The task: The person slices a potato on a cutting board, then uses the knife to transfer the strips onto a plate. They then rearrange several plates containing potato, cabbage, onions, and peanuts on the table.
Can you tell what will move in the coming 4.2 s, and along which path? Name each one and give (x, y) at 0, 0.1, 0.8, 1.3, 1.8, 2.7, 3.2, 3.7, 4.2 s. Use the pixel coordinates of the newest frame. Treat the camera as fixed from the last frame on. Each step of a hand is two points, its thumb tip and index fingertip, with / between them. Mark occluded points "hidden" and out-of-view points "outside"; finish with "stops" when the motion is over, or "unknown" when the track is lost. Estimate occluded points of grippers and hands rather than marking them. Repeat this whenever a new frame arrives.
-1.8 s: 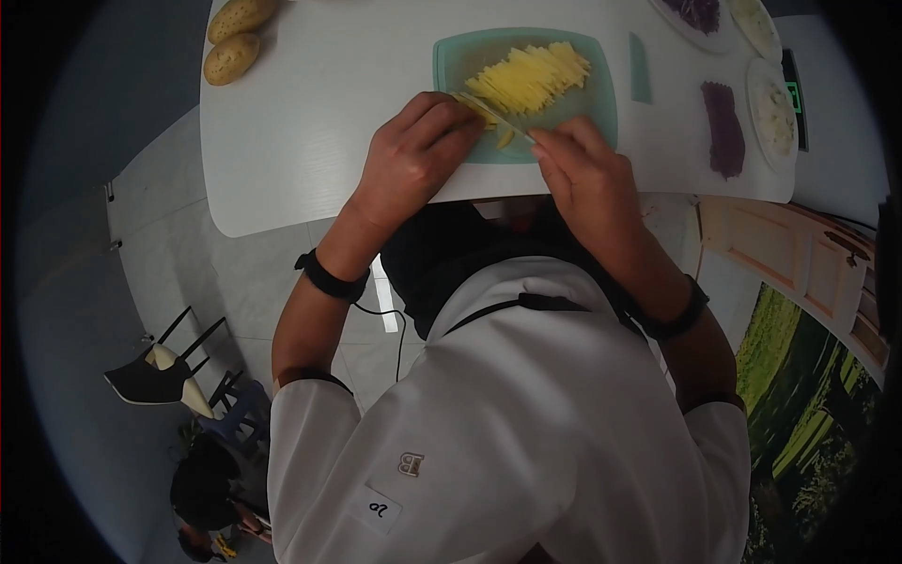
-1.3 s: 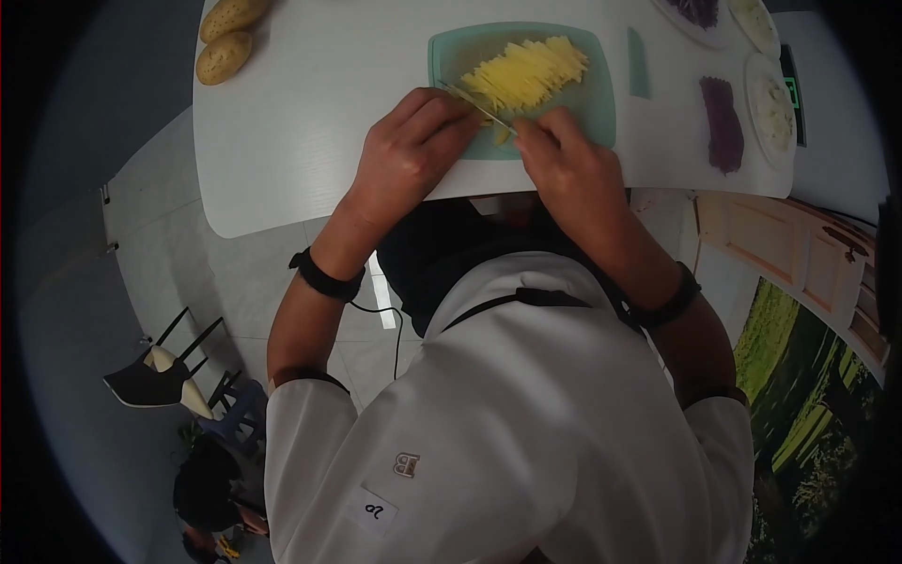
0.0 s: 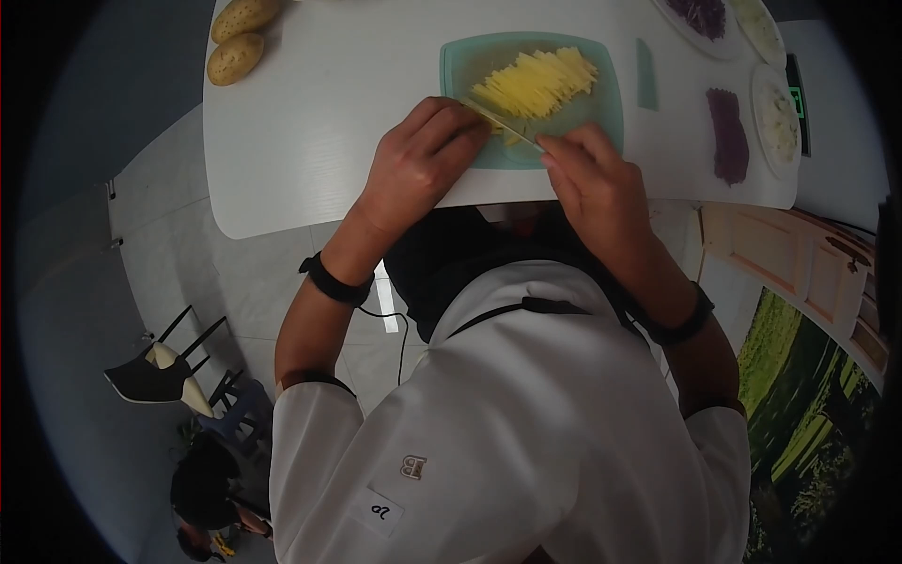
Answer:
small knife with teal handle: (516, 134) (515, 134) (516, 113) (518, 131) (509, 130) (520, 122) (525, 127) (520, 134) (506, 135)
right hand: (545, 164)/(541, 141) (544, 162)/(539, 141) (541, 140)/(543, 125) (544, 160)/(545, 140) (536, 159)/(542, 147) (544, 149)/(546, 132) (553, 156)/(554, 138) (547, 164)/(548, 144) (534, 164)/(537, 145)

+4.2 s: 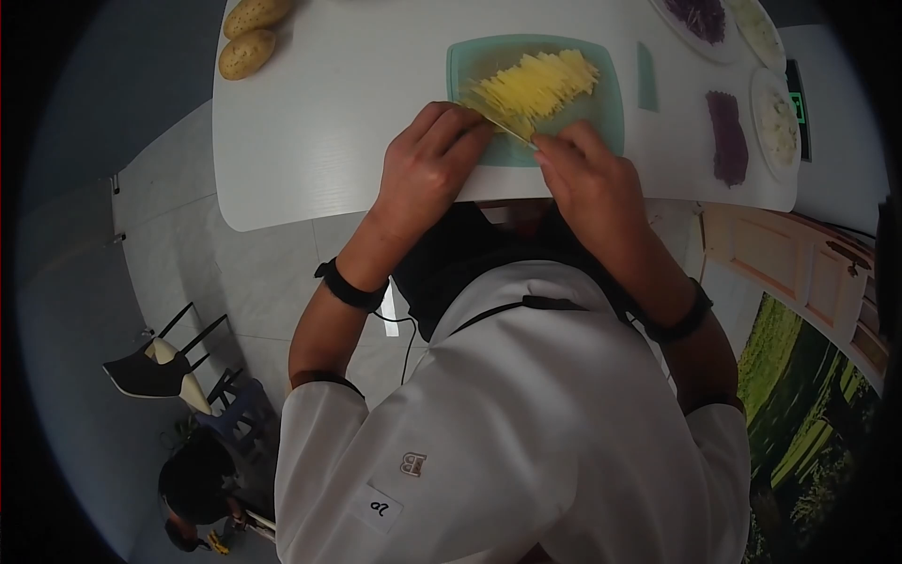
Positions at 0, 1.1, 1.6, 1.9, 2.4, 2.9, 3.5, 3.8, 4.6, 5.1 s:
small knife with teal handle: (510, 133) (512, 121) (526, 117) (519, 127) (526, 123) (529, 121) (523, 119) (523, 125) (515, 128) (521, 133)
left hand: (472, 143)/(486, 128) (472, 143)/(483, 131) (475, 143)/(485, 131) (478, 145)/(476, 130) (484, 142)/(486, 127) (481, 139)/(472, 113) (484, 138)/(483, 123) (477, 147)/(487, 128) (476, 147)/(494, 125) (477, 150)/(487, 133)
right hand: (537, 161)/(540, 143) (538, 151)/(545, 138) (551, 146)/(554, 128) (545, 158)/(547, 138) (551, 150)/(553, 134) (558, 148)/(558, 130) (551, 148)/(549, 128) (550, 157)/(545, 132) (541, 158)/(537, 140) (546, 163)/(542, 141)

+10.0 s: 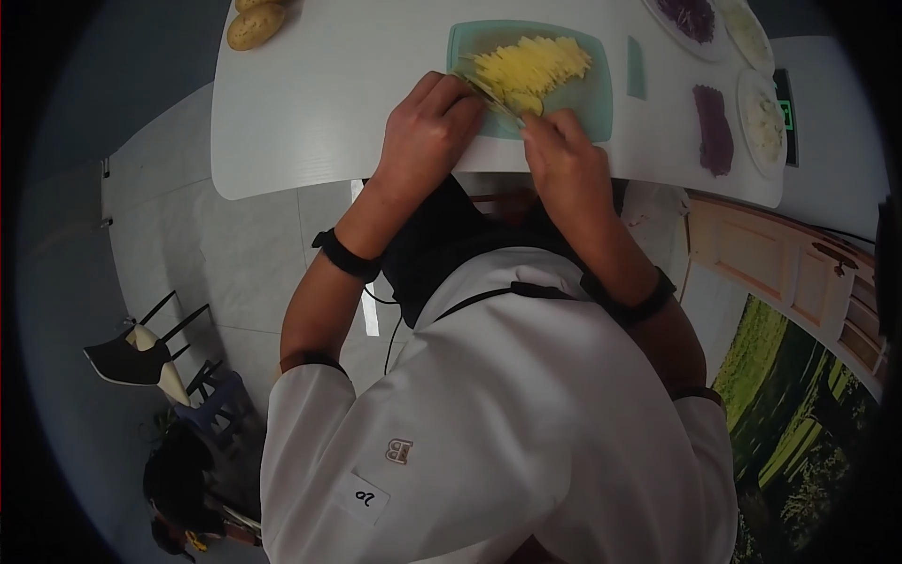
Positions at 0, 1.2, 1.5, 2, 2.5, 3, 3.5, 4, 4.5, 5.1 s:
small knife with teal handle: (505, 109) (504, 119) (514, 105) (508, 115) (506, 111) (508, 112) (499, 118) (514, 108) (531, 111) (595, 138)
sliced yellow potato: (490, 100) (489, 100) (487, 101) (489, 97) (490, 97) (496, 96) (494, 98) (509, 85) (517, 72) (512, 88)
left hand: (471, 114)/(478, 102) (469, 115)/(477, 104) (471, 116)/(476, 105) (472, 112)/(478, 102) (472, 110)/(477, 102) (466, 120)/(466, 116) (471, 117)/(476, 107) (471, 128)/(482, 112) (517, 145)/(514, 98) (481, 133)/(475, 111)
right hand: (526, 139)/(523, 116) (525, 145)/(528, 128) (534, 134)/(535, 115) (526, 142)/(529, 123) (522, 138)/(528, 123) (529, 142)/(533, 123) (522, 147)/(526, 127) (539, 143)/(546, 118) (540, 142)/(552, 115) (613, 167)/(619, 149)

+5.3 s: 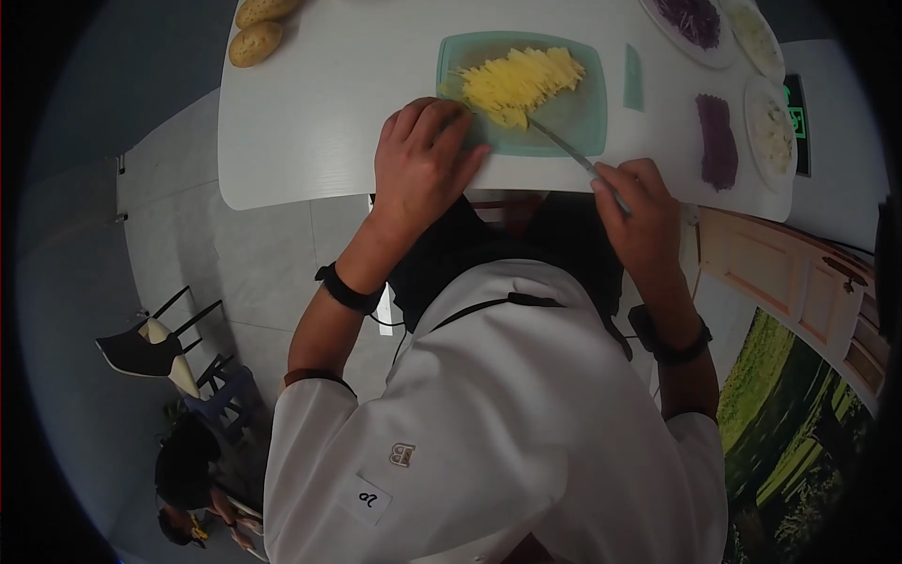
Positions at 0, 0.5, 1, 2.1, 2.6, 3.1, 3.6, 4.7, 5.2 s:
small knife with teal handle: (576, 157) (549, 150) (530, 134) (521, 127) (502, 133) (504, 131) (503, 132) (500, 133) (505, 123)
sliced yellow potato: (499, 104) (480, 109) (479, 108) stops
left hand: (476, 146)/(467, 118) (477, 143)/(464, 119) (481, 134)/(470, 129) (451, 133)/(459, 121) (453, 135)/(466, 118) stops
right hand: (594, 185)/(601, 168) (573, 181)/(578, 162) (551, 158)/(556, 143) (545, 151)/(547, 136) (529, 160)/(530, 141) (528, 161)/(528, 140) (531, 159)/(528, 138) (525, 158)/(524, 140) (525, 153)/(530, 139)

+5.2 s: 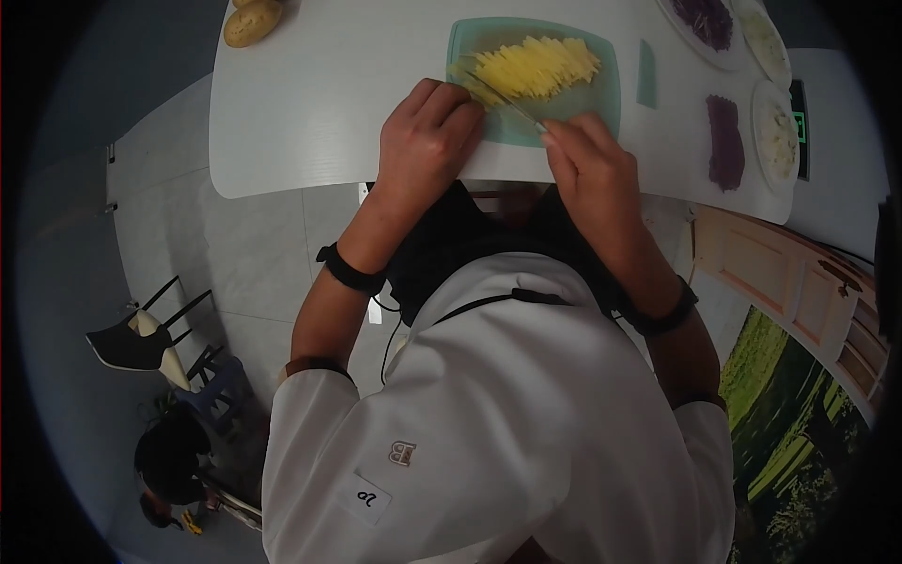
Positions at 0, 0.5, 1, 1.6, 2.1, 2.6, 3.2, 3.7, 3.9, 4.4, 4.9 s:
small knife with teal handle: (520, 111) (514, 116) (513, 115) (513, 112) (501, 105) (508, 102) (559, 92) (615, 73) (613, 77) (619, 82) (608, 101)
sliced yellow potato: (485, 94) (483, 91) (484, 94) (486, 95) (483, 97) (487, 99) (512, 80) (532, 70) stops
left hand: (469, 121)/(477, 110) (469, 117)/(479, 105) (470, 116)/(481, 102) (471, 116)/(479, 104) (471, 114)/(469, 105) (473, 110)/(466, 108) (473, 106)/(462, 86) (482, 104)/(481, 61) (485, 107)/(489, 63) (486, 106)/(484, 36) (486, 109)/(485, 45)
right hand: (540, 144)/(546, 130) (539, 145)/(538, 128) (538, 146)/(535, 127) (536, 143)/(540, 129) (520, 132)/(531, 128) (529, 134)/(543, 132) (575, 124)/(587, 120) (630, 97)/(636, 99) (627, 100)/(632, 102) (631, 106)/(634, 102) (623, 127)/(628, 119)

